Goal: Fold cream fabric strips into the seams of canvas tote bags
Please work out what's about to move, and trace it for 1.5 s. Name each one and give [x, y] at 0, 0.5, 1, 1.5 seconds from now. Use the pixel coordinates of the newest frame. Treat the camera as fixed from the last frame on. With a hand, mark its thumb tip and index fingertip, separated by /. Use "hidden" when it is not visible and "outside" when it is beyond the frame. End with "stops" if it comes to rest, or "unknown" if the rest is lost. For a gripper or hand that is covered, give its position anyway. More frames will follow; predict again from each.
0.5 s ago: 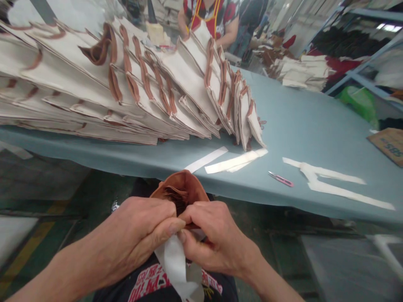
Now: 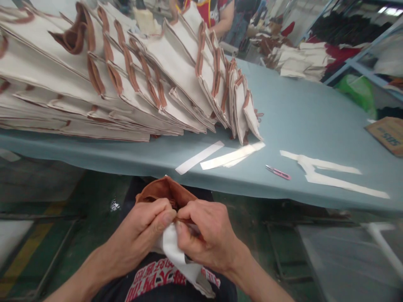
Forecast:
right hand: [181, 221]/[179, 232] [181, 222]/[179, 231] [172, 217]/[190, 238] [176, 214]/[179, 233]

